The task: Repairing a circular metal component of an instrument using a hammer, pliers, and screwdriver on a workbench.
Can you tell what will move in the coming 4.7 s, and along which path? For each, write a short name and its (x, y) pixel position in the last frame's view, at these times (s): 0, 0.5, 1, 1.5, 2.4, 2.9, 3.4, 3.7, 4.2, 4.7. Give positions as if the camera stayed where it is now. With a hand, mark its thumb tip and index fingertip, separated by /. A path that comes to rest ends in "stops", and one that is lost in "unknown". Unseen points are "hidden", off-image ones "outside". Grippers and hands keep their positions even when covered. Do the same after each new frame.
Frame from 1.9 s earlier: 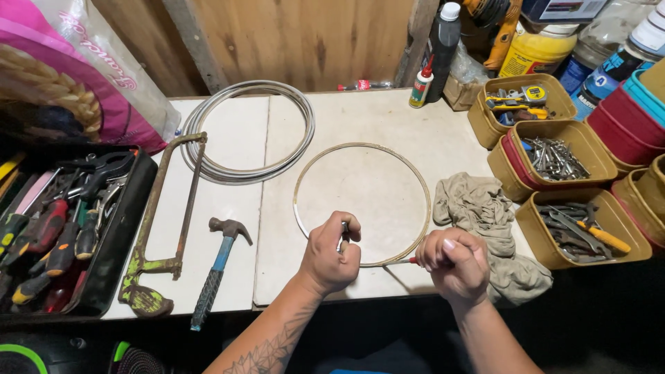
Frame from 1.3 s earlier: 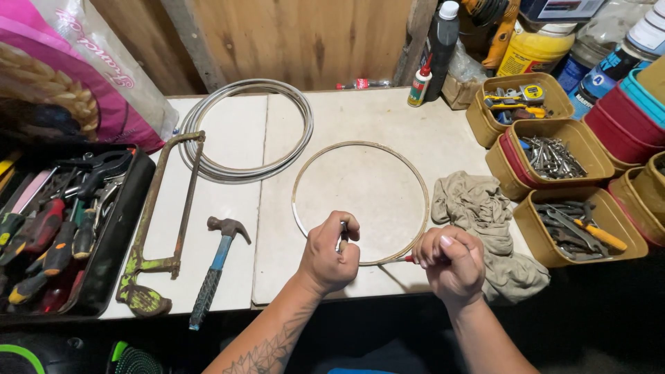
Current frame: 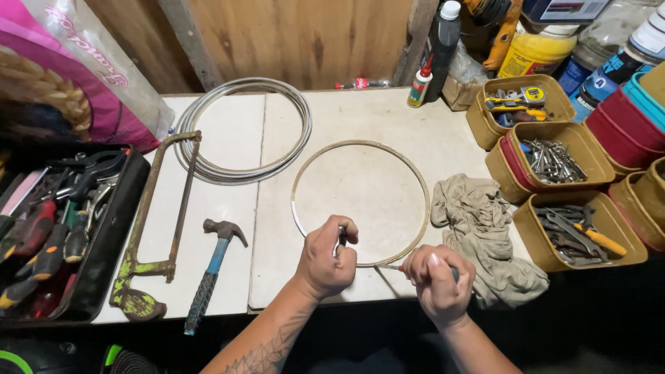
red-handled pliers: (340, 240) (338, 241) (339, 241) (339, 242) (339, 240) (341, 241) (332, 240) (327, 252) (309, 262) (256, 293)
red-handled screwdriver: (404, 268) (406, 267) (416, 264) (402, 261) (392, 265) (393, 265) (472, 252) (463, 283) (433, 281) (423, 268)
left hand: (339, 251)/(352, 237) (338, 252)/(351, 238) (341, 248)/(352, 241) (341, 249)/(352, 240) (339, 250)/(352, 236) (342, 250)/(354, 241) (330, 244)/(337, 212) (316, 249)/(294, 201) (294, 266)/(267, 220) (209, 310)/(216, 294)
right hand: (430, 256)/(428, 278) (414, 267)/(424, 280) (448, 249)/(447, 263) (442, 241)/(420, 254) (416, 263)/(402, 281) (410, 267)/(409, 281) (546, 248)/(502, 261) (496, 276)/(472, 284) (491, 270)/(460, 279) (483, 250)/(454, 262)

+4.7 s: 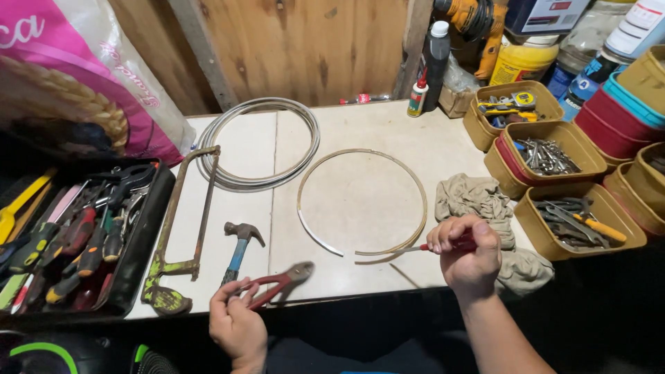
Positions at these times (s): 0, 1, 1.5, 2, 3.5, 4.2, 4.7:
red-handled pliers: (276, 284) (303, 244) stops
red-handled screwdriver: (427, 246) (435, 241) (422, 244) (433, 245) (412, 244) stops
blue-handled claw hammer: (235, 262) (238, 261) (263, 255) (349, 275) (338, 281) stops
left hand: (234, 300)/(240, 285) (267, 275)/(249, 250) (270, 269)/(261, 254) (349, 291)/(346, 268) (336, 299)/(334, 280) stops
right hand: (479, 226)/(454, 239) (496, 220)/(469, 235) (455, 223)/(439, 235) (469, 225)/(452, 239) (440, 226)/(426, 238) (435, 224)/(421, 236) (441, 222)/(426, 234)

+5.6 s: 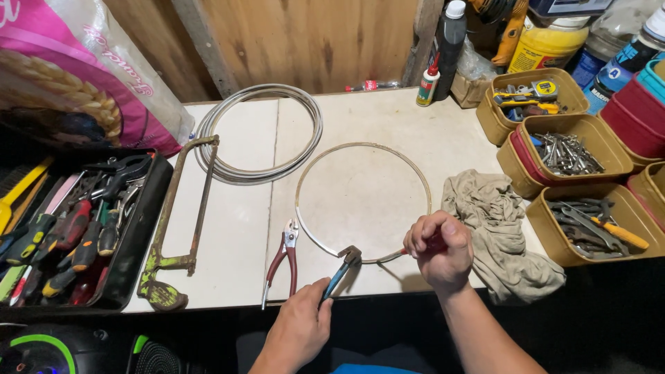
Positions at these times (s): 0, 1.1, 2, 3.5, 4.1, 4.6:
red-handled pliers: (285, 257) (285, 257) (285, 257) (310, 260) (329, 268) (336, 272)
red-handled screwdriver: (407, 250) (408, 239) (392, 225) (409, 252) stops
blue-handled claw hammer: (334, 283) (381, 247) (371, 224) (239, 272) stops
left hand: (329, 300)/(329, 279) (347, 319)/(380, 248) (344, 287)/(369, 231) (317, 284)/(299, 279) (314, 278)/(306, 260) (317, 280)/(314, 279)
right hand: (446, 224)/(427, 237) (381, 225)/(391, 242) (367, 217)/(381, 230) (414, 223)/(402, 244) (408, 217)/(400, 242) (413, 216)/(403, 236)

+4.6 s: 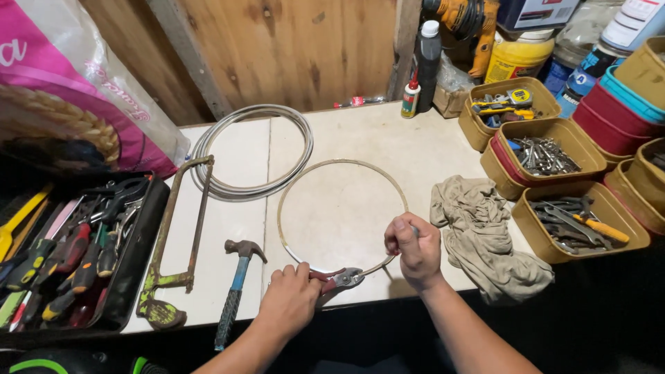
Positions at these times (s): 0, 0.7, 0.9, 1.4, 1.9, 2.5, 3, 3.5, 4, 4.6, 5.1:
red-handled screwdriver: (396, 249) (400, 246) (406, 242) (409, 256) (406, 256) (396, 255) (410, 255) (405, 258) (398, 257) (408, 255) (411, 256)
right hand: (397, 219)/(389, 239) (381, 251)/(396, 264) (395, 238)/(394, 253) (435, 232)/(426, 249) (439, 229)/(422, 246) (403, 236)/(407, 258) (440, 228)/(433, 247) (433, 234)/(427, 251) (418, 237)/(417, 260) (440, 232)/(435, 249) (447, 234)/(439, 250)

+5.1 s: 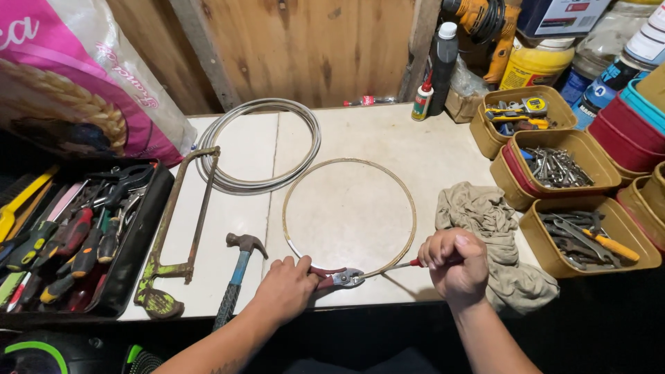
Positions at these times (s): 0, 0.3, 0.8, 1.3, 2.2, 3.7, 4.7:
red-handled pliers: (332, 277) (333, 277) (332, 278) (332, 278) (279, 264) (275, 250) (275, 250)
red-handled screwdriver: (418, 262) (416, 262) (406, 258) (402, 260) (431, 258) (404, 263) (399, 263)
left hand: (308, 283)/(310, 282) (308, 284)/(310, 281) (309, 283)/(310, 280) (309, 284)/(309, 281) (278, 300)/(274, 288) (360, 272)/(358, 274) (357, 272)/(356, 276)
right hand: (457, 241)/(447, 257) (456, 241)/(445, 257) (433, 237)/(430, 255) (419, 244)/(422, 259) (472, 245)/(461, 257) (431, 238)/(421, 254) (424, 238)/(416, 254)

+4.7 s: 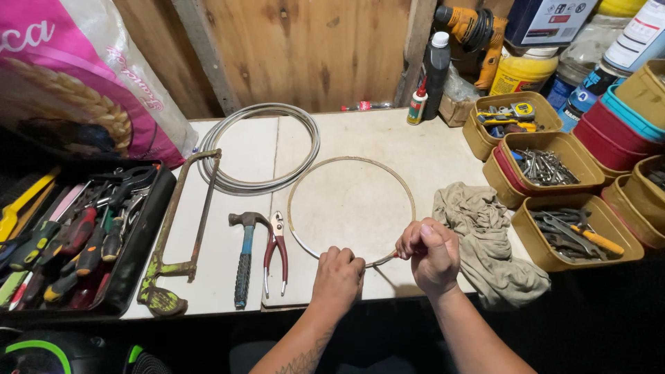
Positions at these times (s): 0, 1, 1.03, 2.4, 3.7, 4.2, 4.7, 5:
red-handled pliers: (276, 248) (276, 248) (276, 248) hidden (282, 245) (323, 280) (331, 277) (337, 277)
red-handled screwdriver: (400, 253) (397, 234) (397, 234) (386, 224) (401, 241) stops
blue-handled claw hammer: (245, 255) (247, 251) (246, 254) (342, 206) (237, 266) stops
left hand: (358, 269)/(357, 273) (249, 264)/(226, 252) (249, 265)/(229, 255) (325, 259)/(316, 219) (279, 267)/(268, 263) (300, 291)/(298, 280) (311, 292)/(302, 277) (314, 286)/(311, 287)
right hand: (423, 230)/(416, 246) (377, 222)/(383, 236) (376, 222)/(383, 236) (362, 218)/(375, 231) (409, 212)/(398, 231) (410, 205)/(396, 227) (412, 212)/(399, 232) (409, 214)/(400, 235)

